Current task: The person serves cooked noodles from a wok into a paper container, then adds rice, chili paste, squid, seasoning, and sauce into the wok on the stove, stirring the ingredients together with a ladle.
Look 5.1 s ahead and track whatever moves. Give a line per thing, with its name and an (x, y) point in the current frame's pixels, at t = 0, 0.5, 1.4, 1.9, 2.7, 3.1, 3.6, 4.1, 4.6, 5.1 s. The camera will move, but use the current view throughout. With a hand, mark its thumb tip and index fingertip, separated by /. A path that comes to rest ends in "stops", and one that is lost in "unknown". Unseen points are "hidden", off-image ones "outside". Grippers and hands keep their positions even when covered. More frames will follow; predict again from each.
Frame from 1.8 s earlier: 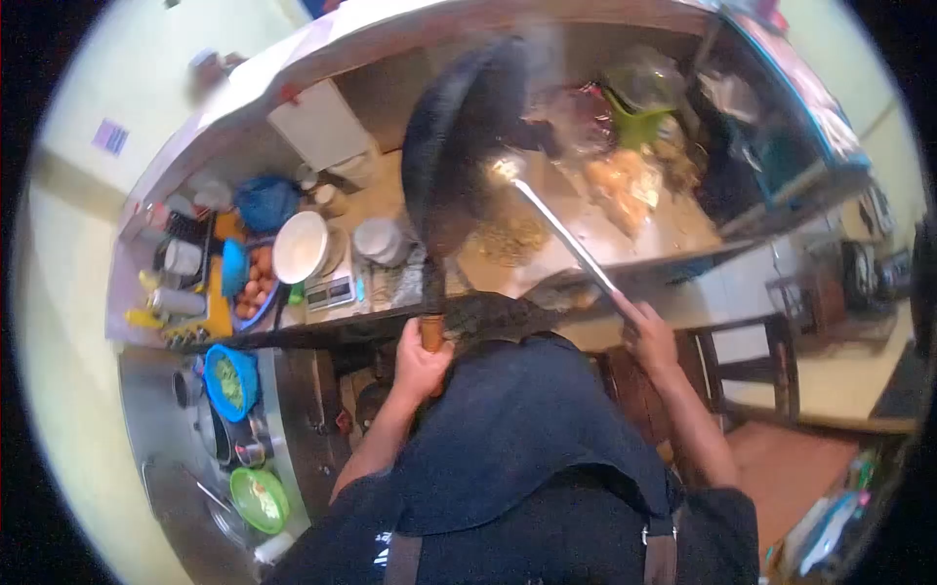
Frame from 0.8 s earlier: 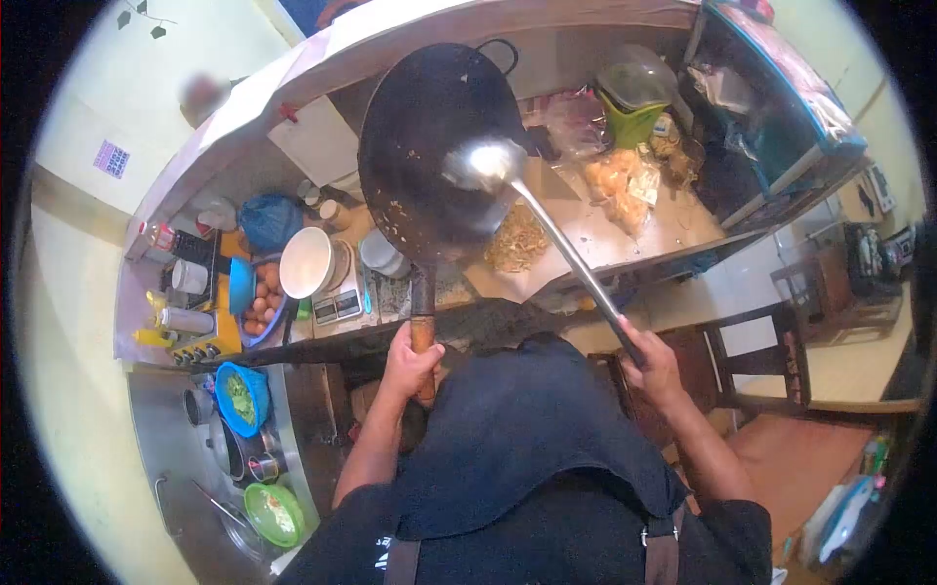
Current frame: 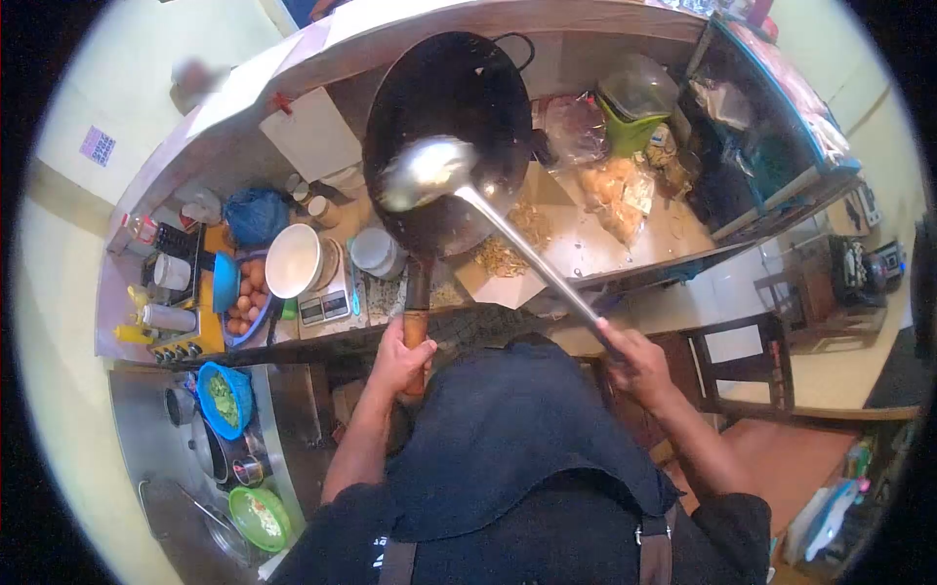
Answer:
black wok with wooden handle: (447, 143) (461, 146) (457, 155) (423, 141) outside outside outside stops
long steel ladle: (512, 237) (523, 201) (505, 270) (545, 243) outside outside outside outside outside outside
small metal spoon: hidden hidden hidden hidden (322, 574) (322, 574) (322, 574) (324, 572) outside outside
left hand: (434, 343)/(423, 328) (428, 347)/(416, 325) (415, 348)/(406, 329) (437, 363)/(421, 348) outside outside outside outside outside outside
right hand: (616, 358)/(602, 323) (615, 321)/(602, 282) (604, 383)/(589, 349) (636, 341)/(622, 306) outside outside outside (320, 571)/(320, 567) outside outside

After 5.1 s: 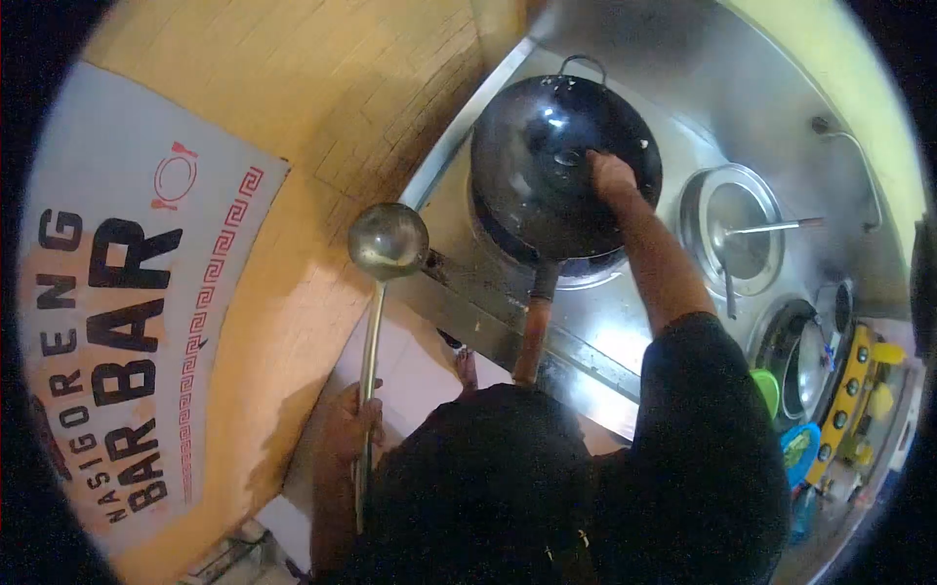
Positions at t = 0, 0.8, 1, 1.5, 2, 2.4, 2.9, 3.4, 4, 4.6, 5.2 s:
long steel ladle: (373, 344) (410, 345) (400, 343) (425, 314) (445, 313) (448, 297) (401, 278) (411, 280) (614, 356) (851, 401) (647, 309)
small metal spoon: (577, 156) (568, 192) (550, 219) (573, 205) (600, 225) (573, 278) outside (592, 414) (601, 410) stops
left hand: (378, 401)/(380, 388) (408, 409)/(407, 387) (395, 408)/(393, 371) (415, 351)/(434, 327) (435, 347)/(445, 292) (441, 338)/(443, 281) (396, 326)/(390, 264) (408, 329)/(407, 267) (614, 396)/(617, 330) (619, 528)/(626, 491) (598, 474)/(585, 454)
right hand: (593, 160)/(590, 156) (591, 197)/(583, 190) (578, 231)/(566, 226) (602, 212)/(592, 202) (624, 242)/(614, 229) (605, 293)/(603, 283) outside (607, 430)/(605, 424) (561, 469)/(565, 439) (832, 426)/(838, 413) (624, 356)/(616, 345)

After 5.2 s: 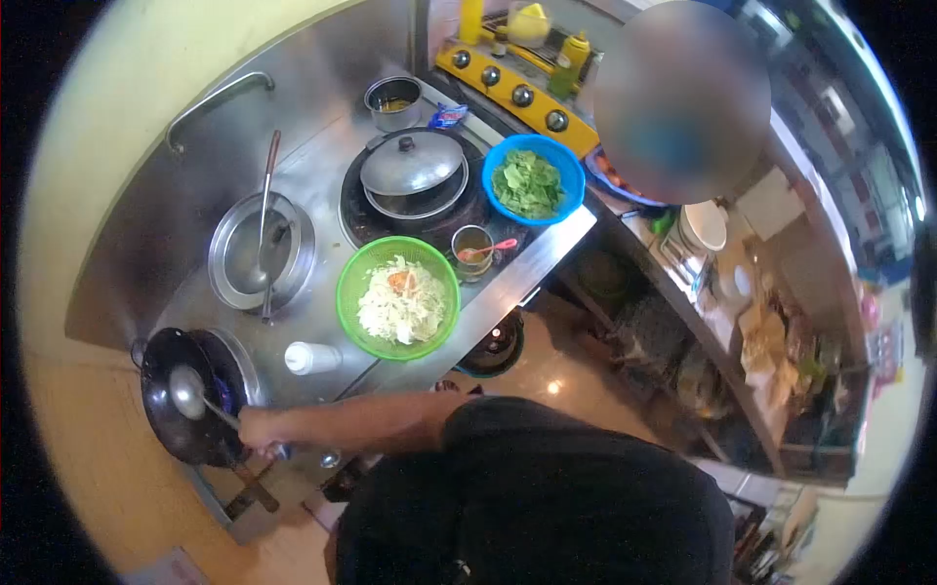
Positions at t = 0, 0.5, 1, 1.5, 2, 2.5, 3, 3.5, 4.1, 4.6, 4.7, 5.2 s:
long steel ladle: (223, 415) (235, 421) (226, 414) (172, 470) (165, 497) (163, 499) (165, 501) (202, 459) hidden hidden hidden hidden
blue plastic rice bowl: (635, 143) (635, 143) (654, 145) (406, 246) (144, 379) (142, 397) (136, 409) (517, 189) (655, 138) stops
left hand: (357, 492)/(363, 483) (337, 446)/(346, 440) (243, 438)/(250, 431) (223, 516)/(222, 514) (219, 556)/(205, 546) (217, 566)/(195, 554) (219, 567)/(204, 557) (249, 496)/(247, 487) (347, 365)/(344, 365) (390, 314)/(387, 318) (395, 310)/(393, 315) (398, 303)/(398, 311)
right hand: (253, 441)/(253, 440) (510, 223)/(503, 218) (646, 137)/(641, 140) (460, 287)/(453, 266) (155, 394)/(153, 363) (168, 407)/(134, 390) (159, 407)/(125, 396) (536, 237)/(551, 216) (648, 144)/(646, 150) (737, 204)/(751, 203) (752, 200)/(768, 194) (766, 210)/(787, 207)

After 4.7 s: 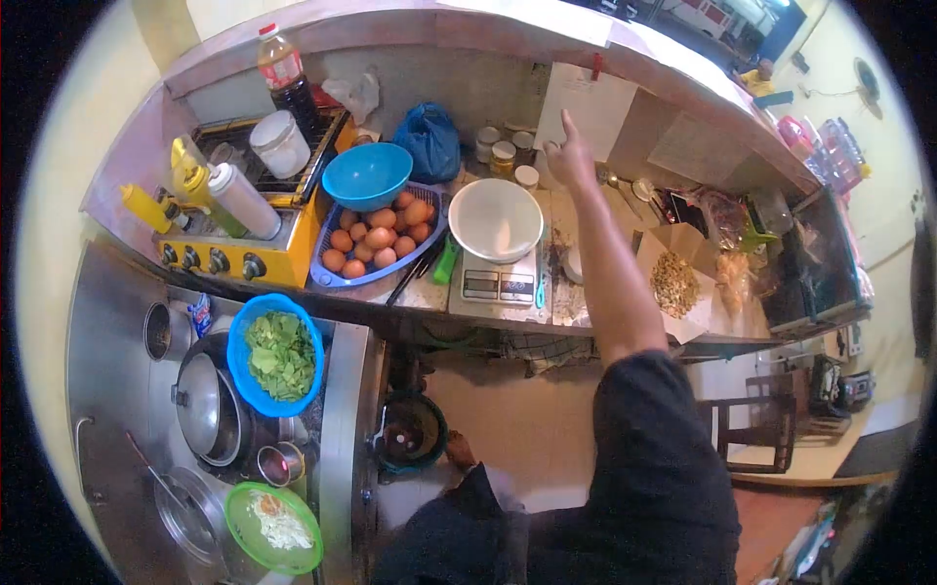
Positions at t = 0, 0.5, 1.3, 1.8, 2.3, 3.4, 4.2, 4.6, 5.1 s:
left hand: (282, 533)/(287, 532) (278, 531)/(285, 532) outside outside outside outside outside outside outside
right hand: (546, 143)/(567, 114) (578, 137)/(609, 108) outside outside outside outside outside outside outside

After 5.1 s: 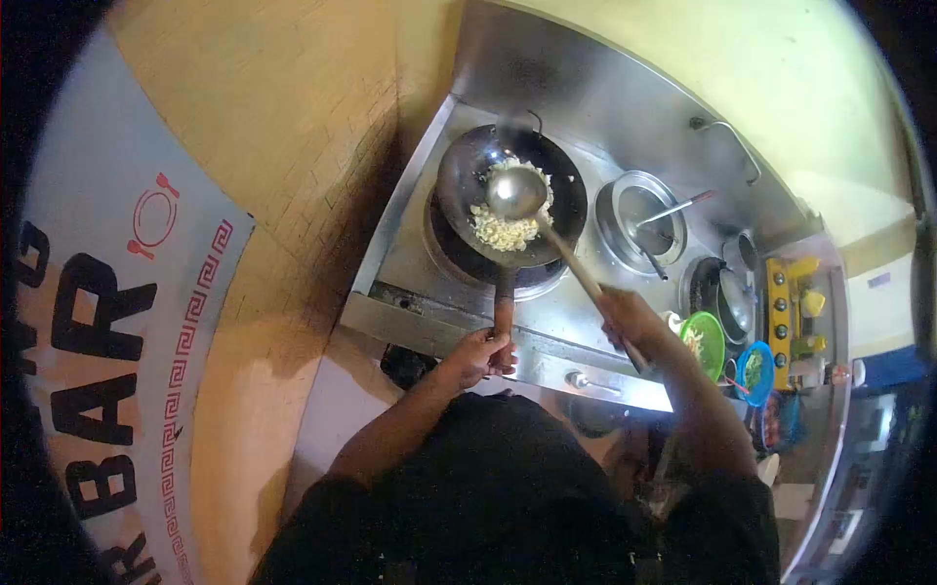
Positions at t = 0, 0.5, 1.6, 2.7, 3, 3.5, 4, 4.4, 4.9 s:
long steel ladle: (568, 256) (561, 225) (572, 221) (586, 256) (571, 239) (539, 228) (573, 236) (556, 237) (563, 241)
right hand: (596, 301)/(589, 297) (584, 259)/(579, 260) (608, 262)/(607, 264) (633, 294)/(627, 290) (606, 275)/(601, 268) (584, 282)/(582, 269) (609, 269)/(598, 246) (589, 271)/(580, 256) (592, 274)/(580, 256)

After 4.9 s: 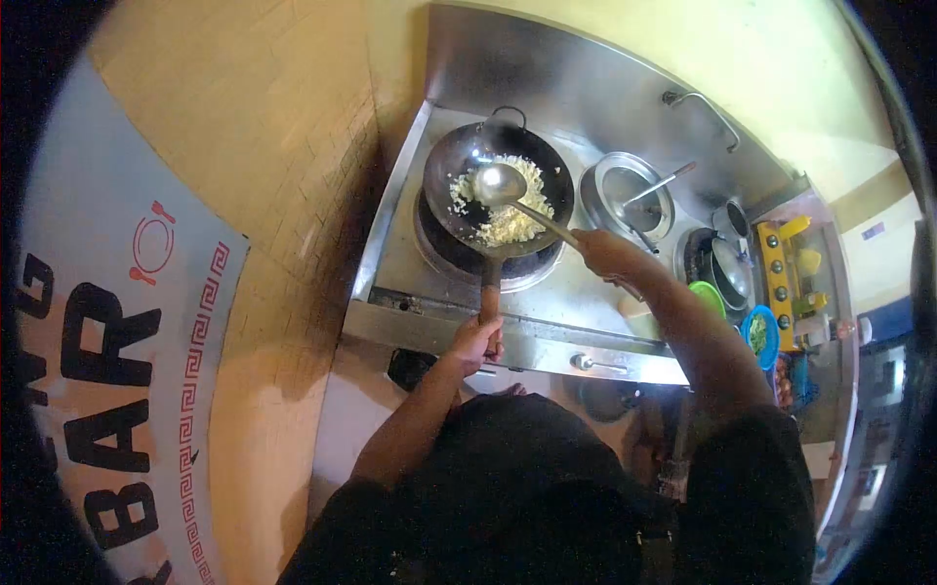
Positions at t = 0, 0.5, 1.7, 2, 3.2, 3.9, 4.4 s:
black wok with wooden handle: (498, 189) (496, 189) (497, 189) (499, 189) (507, 190) (507, 188) (513, 200)
long steel ladle: (550, 225) (566, 218) (563, 202) (553, 221) (563, 208) (560, 259) (502, 237)
right hand: (582, 253)/(569, 238) (618, 245)/(603, 232) (594, 241)/(586, 228) (580, 251)/(571, 241) (595, 235)/(587, 225) (592, 292)/(587, 266) (503, 293)/(513, 283)

